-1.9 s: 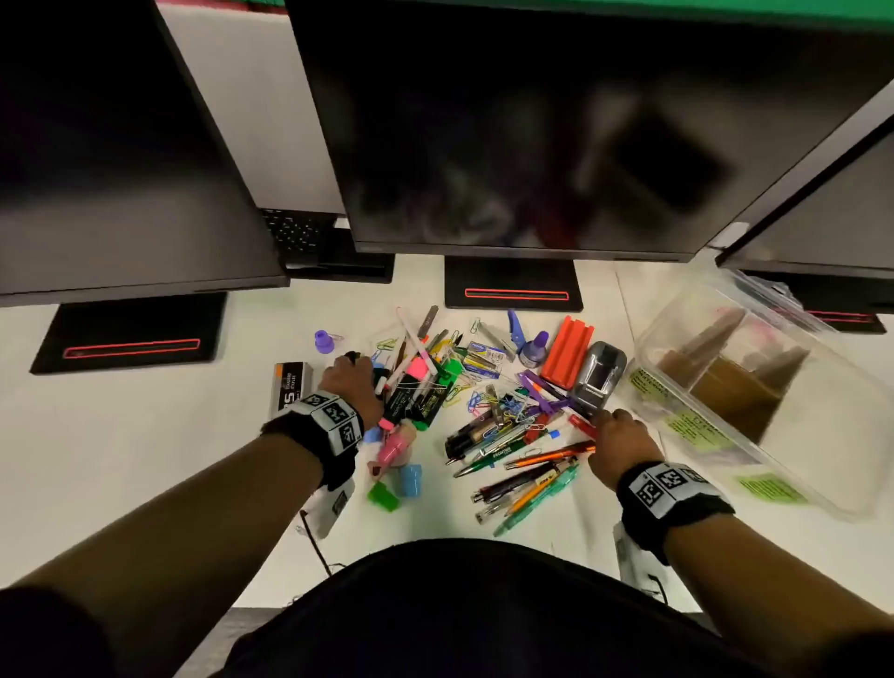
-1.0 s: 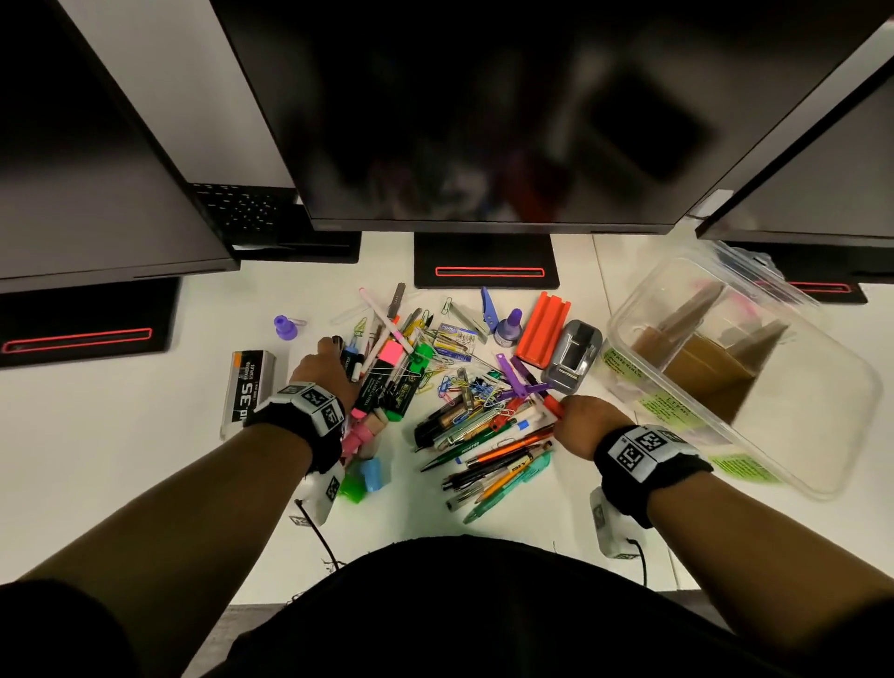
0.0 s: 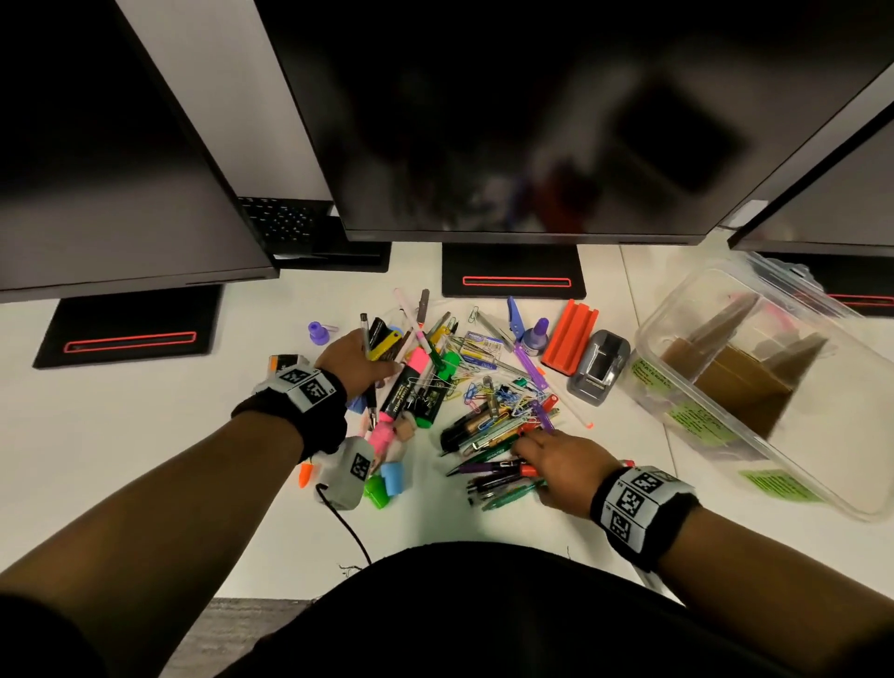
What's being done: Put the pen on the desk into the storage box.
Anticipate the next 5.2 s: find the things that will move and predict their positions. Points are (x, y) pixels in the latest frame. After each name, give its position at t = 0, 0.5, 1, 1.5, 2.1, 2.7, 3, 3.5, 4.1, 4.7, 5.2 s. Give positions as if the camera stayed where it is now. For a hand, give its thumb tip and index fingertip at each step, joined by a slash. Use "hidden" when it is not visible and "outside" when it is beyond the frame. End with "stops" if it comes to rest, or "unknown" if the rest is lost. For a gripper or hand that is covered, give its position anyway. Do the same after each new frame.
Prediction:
clear plastic storage box: (765, 384) (765, 384) (765, 384) (765, 384) (765, 384) (765, 384) (762, 382) (754, 415) (754, 405) (745, 404) (745, 404)
bunch of colourful pens: (510, 478) (517, 462) (551, 428) (586, 373) (707, 329) (677, 360) (667, 372) stops
bunch of dark markers and pens: (377, 343) (390, 337) (420, 359) (460, 330) (597, 323) (625, 358) (633, 329) (678, 345) (643, 372) stops
left hand: (398, 361)/(382, 360) (407, 364)/(397, 354) (408, 380)/(413, 359) (467, 366)/(460, 347) (595, 349)/(602, 335) (611, 377)/(648, 349) (629, 359)/(638, 337) (721, 349)/(705, 357) (660, 328)/(650, 310) (396, 383)/(396, 371) (407, 389)/(399, 362)
right hand: (538, 487)/(515, 450) (546, 467)/(531, 451) (556, 448)/(562, 441) (559, 369)/(558, 364) (690, 313)/(690, 323) (689, 328)/(687, 325) (683, 412)/(691, 378) (688, 451)/(658, 416) (684, 442)/(664, 422) (497, 439)/(481, 430) (497, 424)/(474, 398)

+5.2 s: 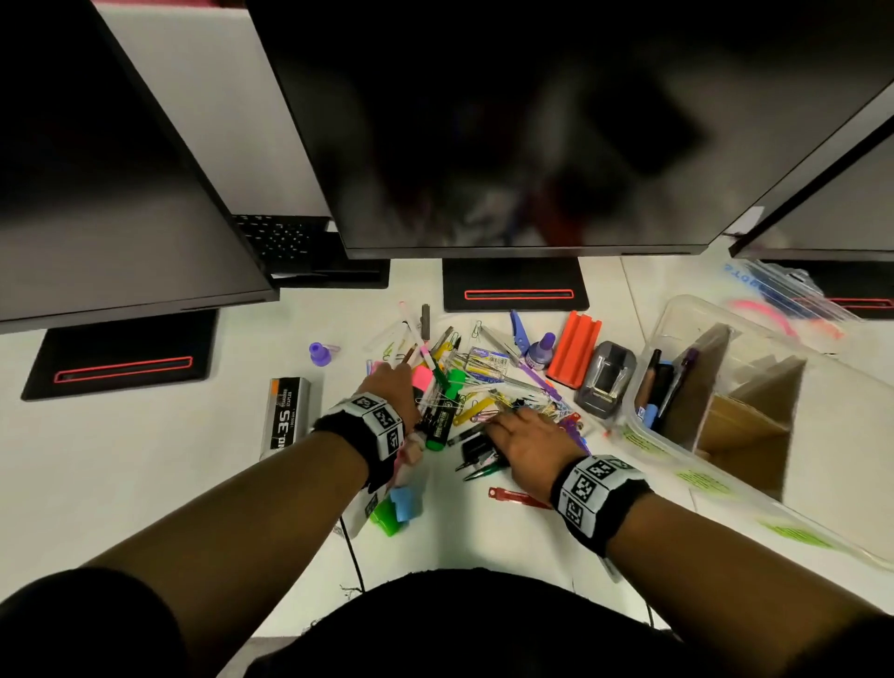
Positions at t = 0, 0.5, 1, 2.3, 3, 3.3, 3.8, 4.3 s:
bunch of black markers and green pen: (482, 450) (492, 423) (513, 361) (539, 351) (481, 498) (501, 427) (487, 424) (496, 423)
pink highlighter with thin pens: (420, 383) (416, 391) (418, 391) (394, 383) (401, 385) (397, 358) stops
left hand: (413, 409)/(403, 381) (408, 409)/(396, 386) (411, 410)/(400, 410) (388, 408)/(380, 395) (403, 404)/(384, 402) (392, 380)/(382, 373) (378, 376)/(368, 362) (398, 385)/(383, 382)
right hand: (507, 443)/(482, 417) (507, 425)/(495, 412) (497, 377)/(498, 327) (536, 326)/(533, 327) (493, 500)/(480, 483) (503, 438)/(498, 419) (501, 433)/(479, 417) (517, 434)/(506, 424)

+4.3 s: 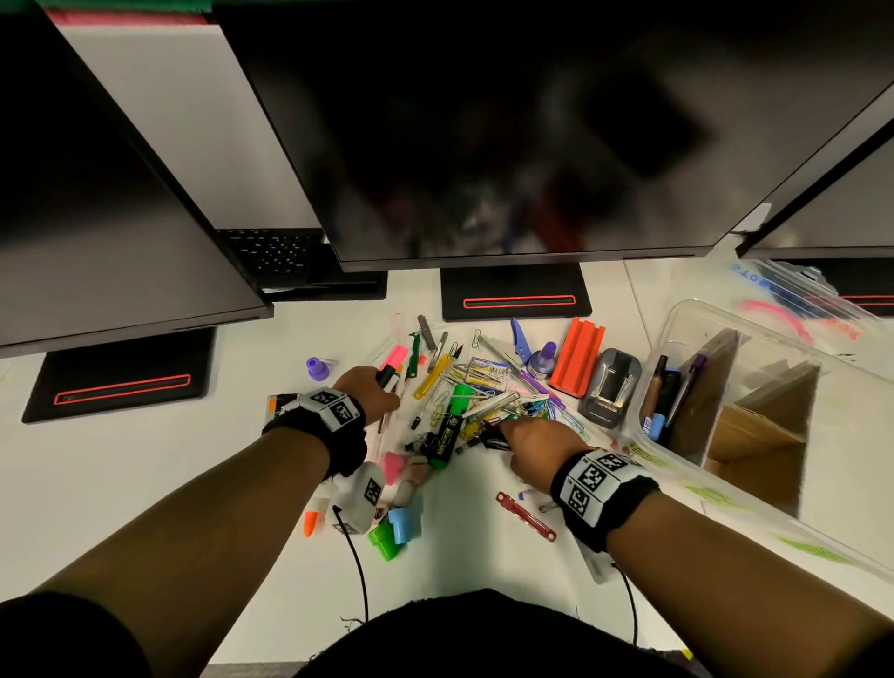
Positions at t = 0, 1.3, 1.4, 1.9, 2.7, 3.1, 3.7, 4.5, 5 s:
bunch of black markers and green pen: (496, 439) (738, 423) (738, 423) (738, 423) hidden hidden hidden hidden hidden
pink highlighter with thin pens: (393, 366) (581, 282) (599, 278) (657, 336) (685, 357) (679, 356) (681, 379) stops
green highlighter: (448, 426) (448, 426) (448, 426) (448, 426) (448, 426) (448, 426) (448, 426) (463, 401) (454, 406)
bunch of white and patterned pens: hidden (579, 474) (579, 474) (579, 474) (579, 474) (579, 474) (556, 456) (528, 434) (543, 376)
left hand: (397, 399)/(381, 396) (623, 324)/(624, 317) (649, 317)/(648, 308) (698, 365)/(687, 371) (539, 358)/(546, 349) (419, 384)/(416, 374) (374, 433)/(386, 405) (461, 427)/(459, 389) (450, 434)/(437, 383)
right hand: (519, 447)/(508, 437) (646, 361)/(639, 346) (630, 379)/(623, 369) (725, 376)/(722, 388) (654, 390)/(649, 402) (669, 397)/(675, 393) (511, 482)/(505, 467) (548, 447)/(528, 428) (566, 401)/(557, 376)

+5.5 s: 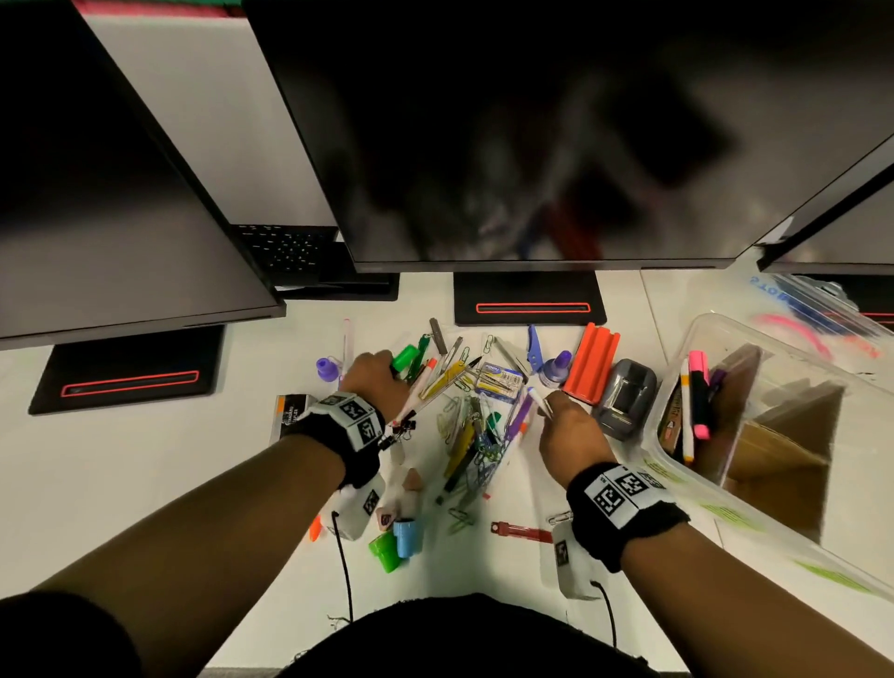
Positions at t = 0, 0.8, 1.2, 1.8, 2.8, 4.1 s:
green highlighter: (401, 362) (394, 392) (410, 371) (414, 375) (361, 390) (484, 441)
bunch of white and patterned pens: (541, 401) (531, 461) (531, 461) (505, 408) (465, 351) (683, 403)
left hand: (392, 373)/(391, 375) (386, 410)/(379, 402) (413, 381)/(399, 375) (409, 388)/(401, 385) (364, 409)/(363, 408) (473, 453)/(469, 425)
right hand: (554, 418)/(545, 404) (559, 474)/(531, 465) (552, 467)/(537, 455) (511, 421)/(509, 403) (455, 363)/(459, 353) (702, 384)/(699, 388)

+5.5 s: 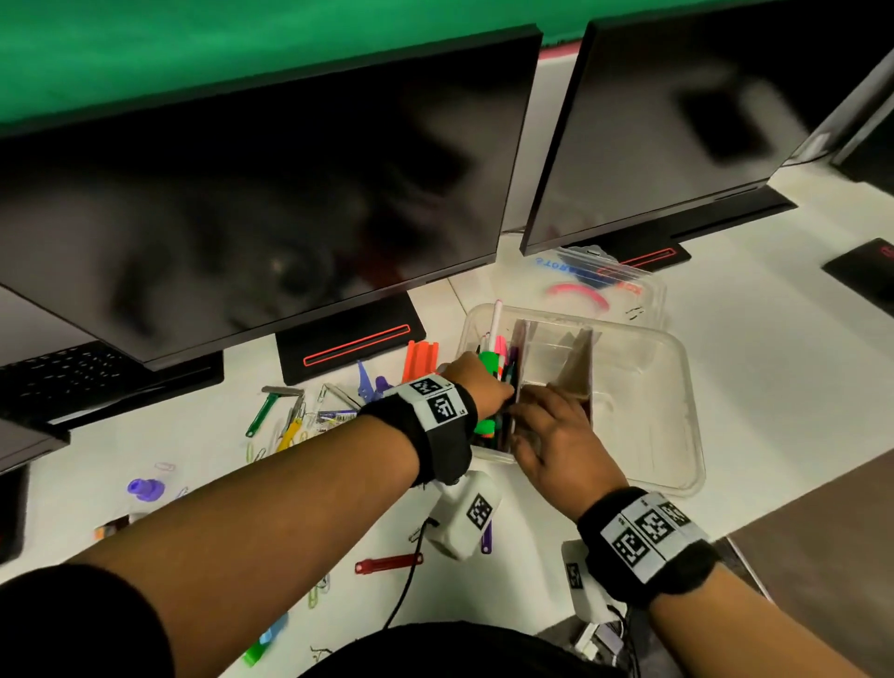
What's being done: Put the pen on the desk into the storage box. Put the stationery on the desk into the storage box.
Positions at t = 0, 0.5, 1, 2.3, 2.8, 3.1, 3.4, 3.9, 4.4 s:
clear plastic storage box: (580, 397) (581, 397) (576, 396) (555, 400) stops
green highlighter: (487, 391) (491, 390) (460, 406) stops
black and white staples box: (119, 527) hidden hidden (128, 564) (224, 513) stops
white glue bottle with orange tip: (167, 594) (167, 594) (167, 594) (167, 594) (232, 582) (237, 572) (233, 575) (224, 579) (224, 579)
light blue sharpener: (271, 619) (271, 619) (271, 619) (271, 619) (248, 641) outside outside hidden hidden
red paper fastener: (388, 563) (388, 563) (388, 563) (378, 564) (378, 546) (377, 536) (384, 523) stops
dark purple paper fastener: (486, 518) (486, 518) (486, 518) (418, 494) (352, 519) (387, 441) (382, 450) stops
left hand: (510, 388)/(492, 382) (488, 365)/(500, 331) (485, 393)/(500, 370) (135, 560)/(128, 539) (220, 538)/(229, 489) (254, 492)/(266, 444) (300, 470)/(321, 432) (310, 674)/(362, 646) (329, 590)/(345, 583)
right hand: (519, 436)/(509, 417) (523, 434)/(510, 419) (524, 436)/(511, 419) (369, 582)/(382, 493) (381, 608)/(343, 602) (393, 510)/(357, 488) (398, 457)/(418, 401) (422, 484)/(415, 450) (411, 494)/(402, 462)

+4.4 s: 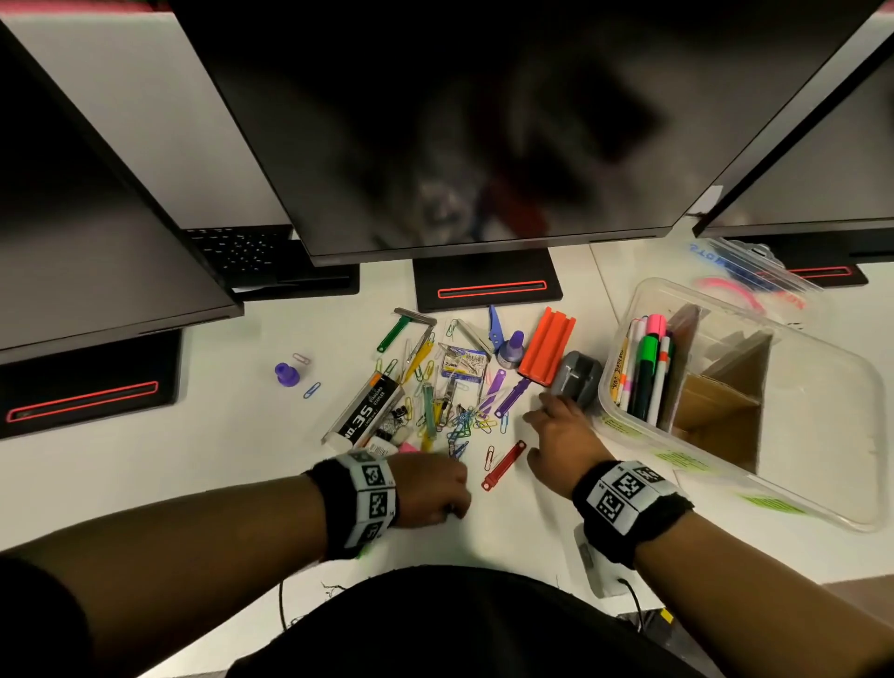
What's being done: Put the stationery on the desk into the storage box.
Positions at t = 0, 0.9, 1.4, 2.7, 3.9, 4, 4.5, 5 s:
clear plastic storage box: (740, 398) (740, 398) (740, 398) (694, 387) (684, 392) stops
grey hole punch: (574, 380) (531, 409) (768, 340) (708, 420) (716, 417) stops
orange ridged plastic case: (546, 345) (546, 345) (546, 345) (546, 345) (565, 309) (567, 306) (633, 262) (801, 323)
left hand: (449, 512)/(460, 510) (452, 402)/(470, 388) (608, 405)/(633, 371) (593, 379)/(597, 374) (598, 323)/(584, 282) (579, 308)/(572, 258) (623, 261)/(641, 219) (576, 330)/(590, 299)
right hand: (534, 447)/(523, 415) (520, 440)/(520, 436) (759, 322)/(792, 280) (727, 391)/(734, 397) (715, 379)/(740, 386) (729, 362)/(749, 371) (666, 284)/(684, 241) (827, 288)/(828, 276)

